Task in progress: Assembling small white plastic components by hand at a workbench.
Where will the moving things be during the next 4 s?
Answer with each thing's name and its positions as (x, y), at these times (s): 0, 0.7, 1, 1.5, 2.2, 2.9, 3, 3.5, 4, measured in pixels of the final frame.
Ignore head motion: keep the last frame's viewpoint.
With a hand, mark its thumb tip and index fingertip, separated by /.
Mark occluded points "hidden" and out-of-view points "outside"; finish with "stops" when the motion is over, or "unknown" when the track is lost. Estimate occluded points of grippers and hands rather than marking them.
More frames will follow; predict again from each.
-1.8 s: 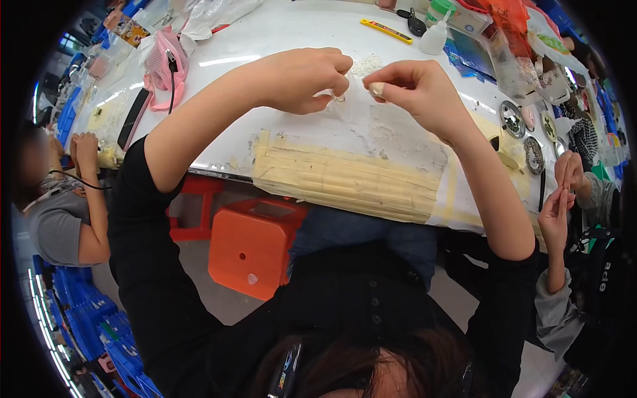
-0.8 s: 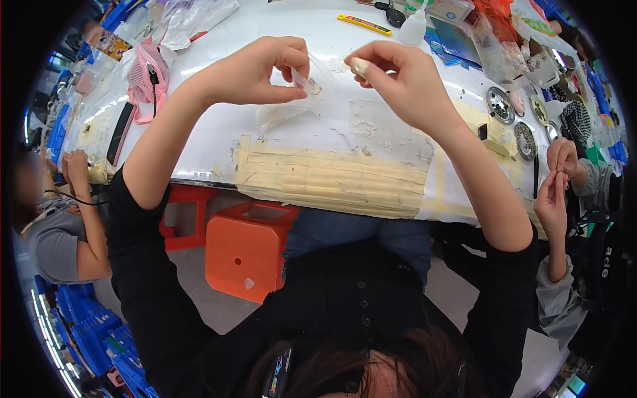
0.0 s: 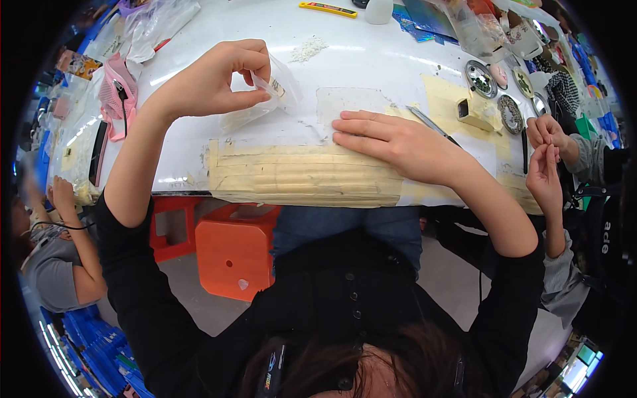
small clear plastic bag: (263, 98) (280, 116) (284, 111) (277, 108) (263, 96) (270, 99) (269, 100) (277, 107) (296, 111)
left hand: (264, 96)/(253, 86) (281, 115)/(273, 102) (294, 109)/(283, 97) (290, 99)/(281, 91) (269, 88)/(255, 81) (272, 94)/(259, 86) (270, 95)/(258, 88) (282, 102)/(268, 92) (306, 106)/(292, 96)
right hand: (376, 147)/(338, 135) (359, 123)/(349, 117) (337, 71)/(321, 67) (312, 49)/(293, 51) (379, 106)/(347, 88) (394, 156)/(356, 143) (397, 157)/(363, 144) (397, 157)/(380, 143) (340, 74)/(324, 72)

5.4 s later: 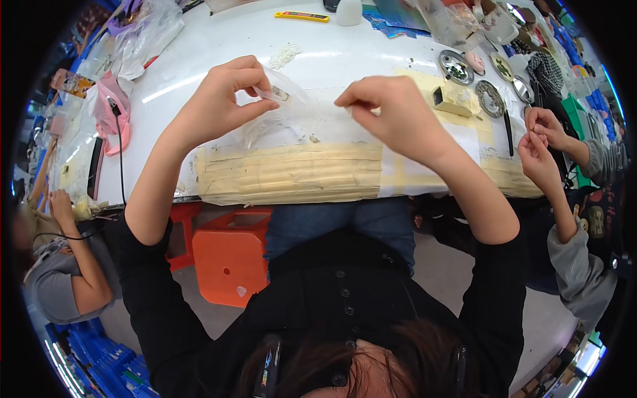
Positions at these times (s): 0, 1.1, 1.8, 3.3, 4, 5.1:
small clear plastic bag: (271, 109) (165, 65) (160, 84) stops
left hand: (271, 105)/(259, 98) (151, 54)/(138, 64) (148, 68)/(137, 65) (366, 185)/(386, 169) (425, 251)/(447, 241) (460, 193)/(455, 181)
right hand: (355, 103)/(346, 100) (321, 55)/(325, 57) (357, 98)/(369, 108) (370, 166)/(352, 181) (469, 179)/(469, 183) (458, 174)/(483, 161)

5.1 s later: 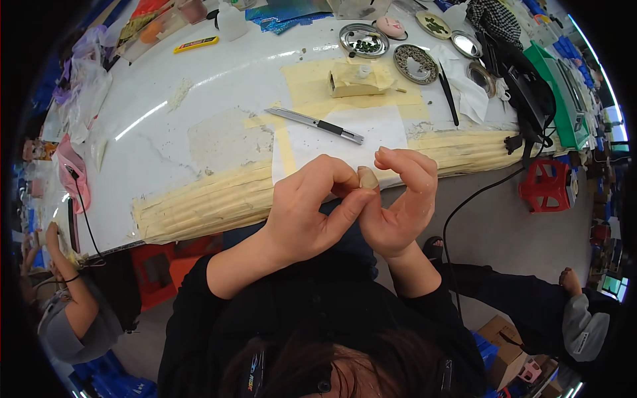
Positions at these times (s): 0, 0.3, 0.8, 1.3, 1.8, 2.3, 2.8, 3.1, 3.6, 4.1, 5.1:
strip of masking tape: hidden hidden hidden (335, 227) (350, 214) (346, 235) (336, 216) (330, 222) (335, 185) (338, 179) hidden
left hand: (367, 194)/(354, 181) (367, 200)/(359, 197) (357, 212)/(343, 212) (334, 223)/(331, 218) (342, 227)/(356, 207) (336, 233)/(336, 233) (337, 224)/(341, 209) (334, 230)/(332, 221) (320, 201)/(329, 178) (326, 193)/(333, 170) (254, 252)/(273, 233)
right hand: (362, 170)/(380, 150) (376, 186)/(385, 170) (348, 207)/(353, 191) (327, 233)/(332, 194) (367, 203)/(378, 181) (356, 194)/(362, 176) (336, 213)/(346, 181) (336, 218)/(330, 184) (362, 187)/(361, 172) (356, 180)/(349, 164) (465, 182)/(447, 195)

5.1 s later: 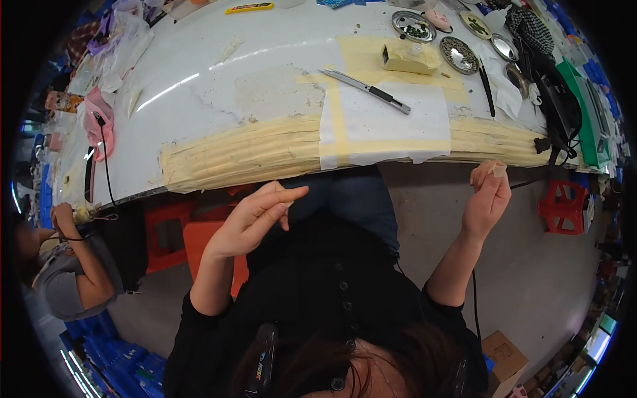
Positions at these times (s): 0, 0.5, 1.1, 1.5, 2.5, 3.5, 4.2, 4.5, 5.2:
left hand: (285, 208)/(307, 191) (234, 203)/(235, 207) (246, 190)/(241, 191) (255, 212)/(249, 211) (306, 180)/(308, 179) (410, 117)/(410, 110) stops
right hand: (499, 167)/(480, 178) (419, 200)/(414, 202) (393, 222)/(383, 224) (395, 213)/(394, 215) (464, 171)/(479, 179) (413, 96)/(426, 122) (426, 90)/(426, 129) (413, 98)/(420, 122) (421, 94)/(408, 126)

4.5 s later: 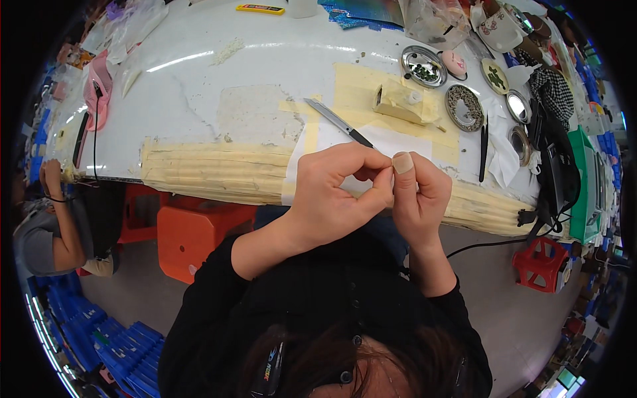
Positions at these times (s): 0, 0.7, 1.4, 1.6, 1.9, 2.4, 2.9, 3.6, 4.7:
left hand: (388, 176)/(387, 168) (386, 178)/(387, 169) (363, 179)/(379, 169) (359, 203)/(378, 199) (360, 192)/(373, 188) (359, 173)/(373, 155) (314, 149)/(331, 133) (198, 172)/(198, 160) (237, 202)/(234, 190)
right hand: (394, 155)/(397, 178) (402, 156)/(380, 184) (372, 188)/(368, 196) (383, 175)/(386, 169) (387, 172)/(390, 159) (377, 170)/(378, 159) (341, 177)/(331, 149) (455, 153)/(455, 138) (476, 71)/(483, 74)

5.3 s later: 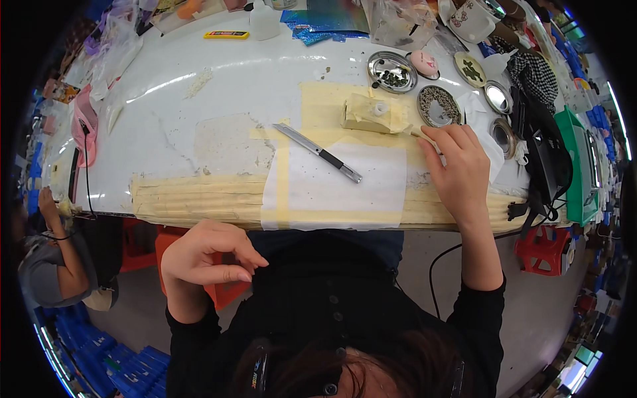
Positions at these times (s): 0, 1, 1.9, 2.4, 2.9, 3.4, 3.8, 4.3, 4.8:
round metal dish of small metal parts: (439, 107) (439, 107) (439, 107) (456, 116) (308, 188) (270, 177) (257, 169) (284, 142) (294, 143)
silver and black utility knife: (318, 152) (318, 152) (318, 152) (318, 152) (318, 152) (318, 152) (315, 145) (495, 145) (473, 138)
small tape-wrapped stick: (416, 133) (432, 108) (388, 110) stops
left hand: (248, 281)/(261, 264) (255, 211)/(266, 199) (236, 181)/(246, 178) (233, 180)/(244, 176) (255, 227)/(239, 148) (283, 213)/(253, 122) (271, 201)/(226, 117) (279, 176)/(266, 144) (283, 159)/(283, 137)
right hand: (426, 141)/(430, 136) (442, 118)/(442, 110) (437, 132)/(442, 129) (458, 147)/(462, 144) (348, 234)/(342, 225) (308, 203)/(308, 192) (337, 163)/(335, 147) (499, 164)/(504, 153) (450, 159)/(452, 149)

